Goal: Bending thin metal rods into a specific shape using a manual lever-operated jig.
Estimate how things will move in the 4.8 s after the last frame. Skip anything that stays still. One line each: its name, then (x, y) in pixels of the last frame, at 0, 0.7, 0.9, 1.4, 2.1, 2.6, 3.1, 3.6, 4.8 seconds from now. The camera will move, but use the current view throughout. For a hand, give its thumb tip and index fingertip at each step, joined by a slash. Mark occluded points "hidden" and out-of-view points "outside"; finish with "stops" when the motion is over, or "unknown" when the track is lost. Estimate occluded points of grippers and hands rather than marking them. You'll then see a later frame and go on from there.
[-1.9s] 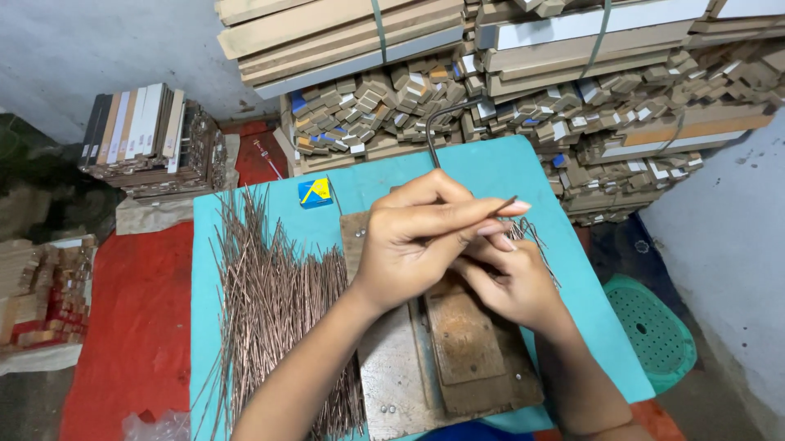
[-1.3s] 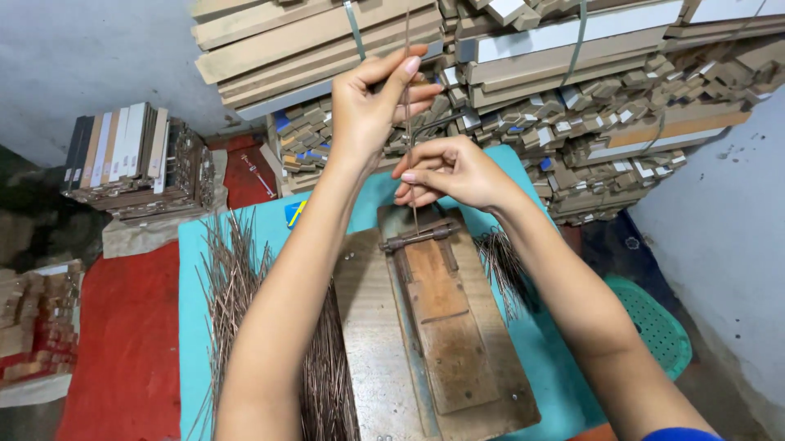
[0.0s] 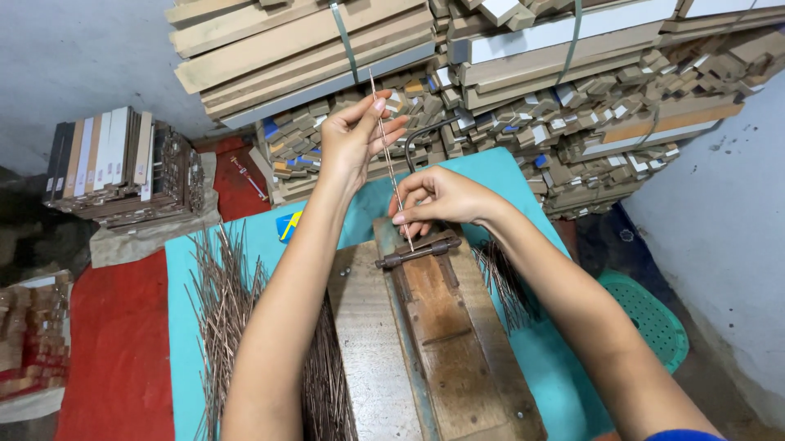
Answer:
thin copper rod: (390, 160) (387, 171) (389, 179) (392, 180) (398, 198) (404, 222) (411, 247) (412, 247) (416, 280)
bent metal jig lever: (408, 140) (408, 140) (408, 140) (408, 140) (408, 140) (408, 140) (408, 140) (404, 140) (498, 80)
left hand: (382, 100)/(386, 92) (377, 121)/(379, 115) (377, 123)/(379, 118) (381, 123)/(383, 118) (388, 134)/(390, 131) (395, 160)/(391, 157) (401, 183)/(397, 178) (410, 186)/(402, 178) (428, 255)/(434, 242)
right hand: (394, 221)/(392, 213) (396, 231)/(397, 223) (395, 232)/(395, 223) (398, 232)/(407, 235) (395, 215)/(404, 227) (400, 206)/(400, 220) (434, 189)/(428, 194) (395, 148)/(397, 159) (463, 134)/(479, 94)

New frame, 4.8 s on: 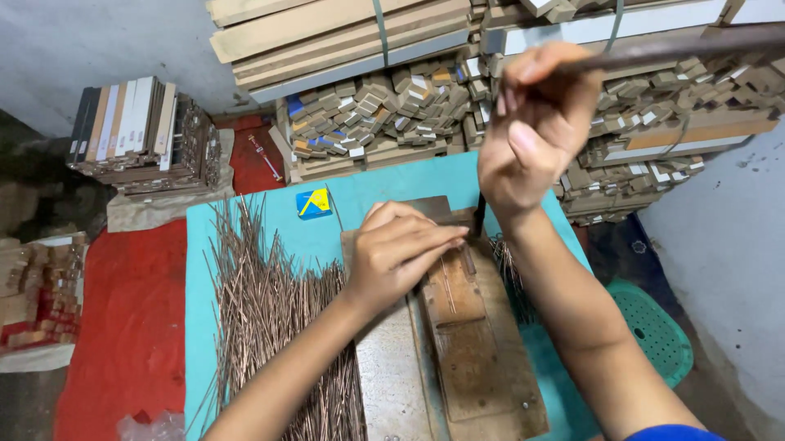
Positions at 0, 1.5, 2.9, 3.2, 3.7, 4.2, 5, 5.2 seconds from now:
thin copper rod: (443, 267) (435, 283) (434, 268) (437, 204) (546, 209) (505, 245) hidden hidden
bent metal jig lever: (558, 67) (480, 19) (426, 131) stops
left hand: (456, 243)/(464, 231) (450, 324)/(454, 317) (436, 313)/(443, 302) (427, 275)/(434, 262) (375, 341)/(394, 316) (355, 367)/(361, 321) (327, 369)/(307, 335) (323, 368)/(318, 352)
right hand: (511, 121)/(534, 81) (454, 40)/(467, 26) (430, 232)/(421, 228) (430, 181)/(425, 178) (551, 183)/(545, 179) (485, 241)/(483, 237) (509, 327)/(496, 321) (476, 358)/(462, 348)

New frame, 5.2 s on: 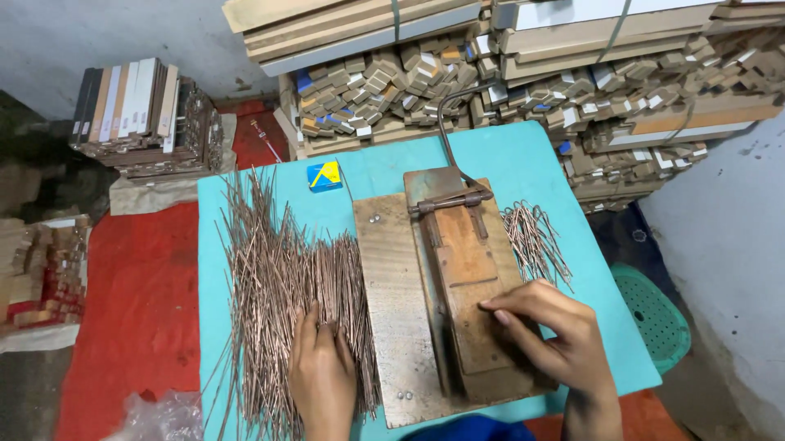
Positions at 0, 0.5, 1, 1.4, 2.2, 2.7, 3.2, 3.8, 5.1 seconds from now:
thin copper rod: hidden hidden (359, 241) (494, 255) (459, 279) (431, 252) (468, 95) (448, 124) (447, 190)
left hand: (340, 335)/(334, 320) (320, 334)/(318, 329) (333, 333)/(339, 327) (440, 307)/(441, 302) (422, 309)/(428, 298) (422, 308)/(418, 287) (418, 317)/(421, 282) (437, 289)/(453, 247) (421, 288)/(470, 260)
right hand: (500, 316)/(486, 307) (467, 330)/(452, 320) (453, 322)/(437, 305) (454, 290)/(448, 274) (434, 299)/(428, 289) (423, 272)/(423, 268) (465, 98)/(461, 97) (447, 119)/(444, 121) (443, 174)/(436, 177)

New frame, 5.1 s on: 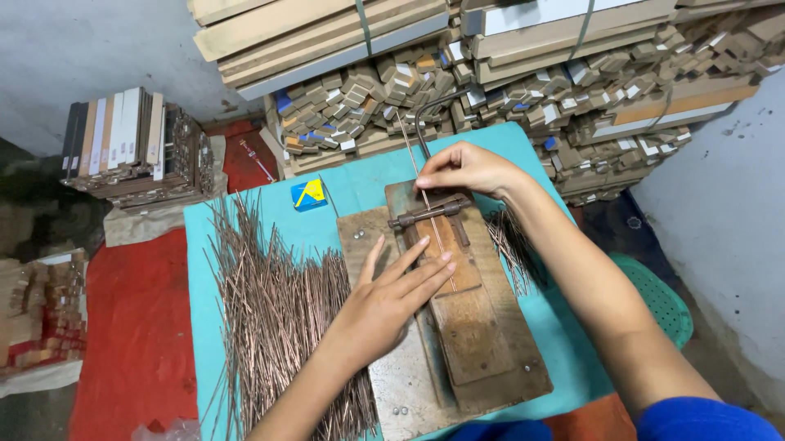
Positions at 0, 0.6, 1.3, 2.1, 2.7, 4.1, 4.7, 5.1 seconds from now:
bent metal jig lever: (417, 116) (408, 112) (489, 17) (600, 373) (514, 59) (420, 117) stops
thin copper rod: (426, 200) (426, 200) (440, 246) (453, 272) (456, 265) (451, 259) (447, 262) (436, 233)
left hand: (406, 300)/(450, 268) (409, 295)/(450, 263) (413, 293)/(451, 258) (400, 291)/(448, 258) (413, 294)/(453, 258) (414, 293)/(443, 268) (418, 288)/(441, 265) (421, 295)/(442, 269)
right hand: (420, 185)/(414, 187) (403, 107)/(403, 119) (466, 33)/(471, 28) (560, 364)/(550, 346) (495, 77)/(501, 77) (462, 277)/(432, 262) (450, 287)/(441, 280) (443, 245)/(433, 241)

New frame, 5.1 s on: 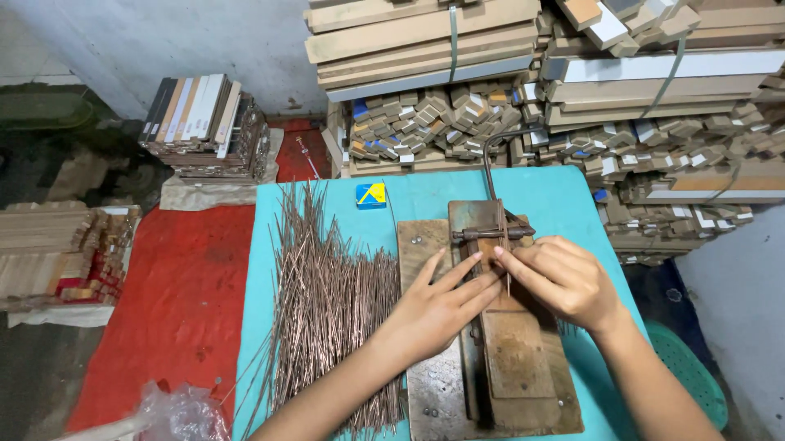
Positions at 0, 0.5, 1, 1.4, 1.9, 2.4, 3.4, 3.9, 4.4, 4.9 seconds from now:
thin copper rod: (505, 251) (534, 188) (615, 241) (595, 283) (590, 280) hidden hidden hidden hidden hidden
left hand: (469, 309)/(496, 289) (465, 312)/(505, 281) (441, 344)/(500, 308) (491, 367)/(504, 321) (494, 366)/(507, 321) (496, 361)/(509, 319) (499, 361)/(511, 321) (498, 360)/(488, 307) (495, 360)/(483, 307) (494, 358)/(481, 307)
right hand: (512, 263)/(500, 258) (540, 220)/(539, 208) (654, 257)/(654, 255) (626, 299)/(624, 299) (594, 293)/(595, 289) (571, 331)/(572, 304) (586, 326)/(578, 311) (570, 329)/(568, 293) (491, 349)/(483, 291) (495, 337)/(490, 279)

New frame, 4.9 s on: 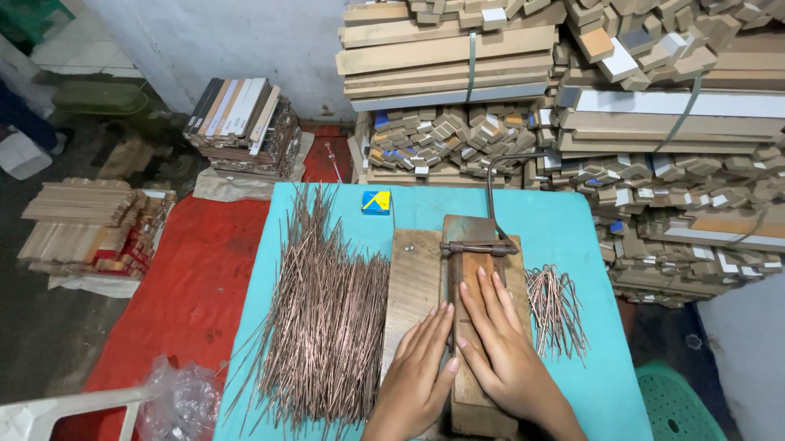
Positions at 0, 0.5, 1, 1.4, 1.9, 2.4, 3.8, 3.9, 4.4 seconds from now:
thin copper rod: hidden hidden hidden hidden hidden (373, 275) (392, 295) (414, 296) (463, 277)
left hand: (456, 359)/(452, 311) (368, 323)/(343, 289) (351, 334)/(354, 294) (364, 314)/(360, 309) (366, 305)/(364, 303) (371, 285)/(368, 281) (391, 303)/(382, 301) (407, 307)/(402, 300) (464, 311)/(441, 260)
right hand: (461, 340)/(462, 285) (456, 342)/(458, 286) (457, 342)/(459, 287) (455, 344)/(458, 288) (454, 345)/(455, 287) (455, 343)/(454, 291) (446, 340)/(438, 298) (433, 339)/(424, 297) (455, 293)/(452, 286)

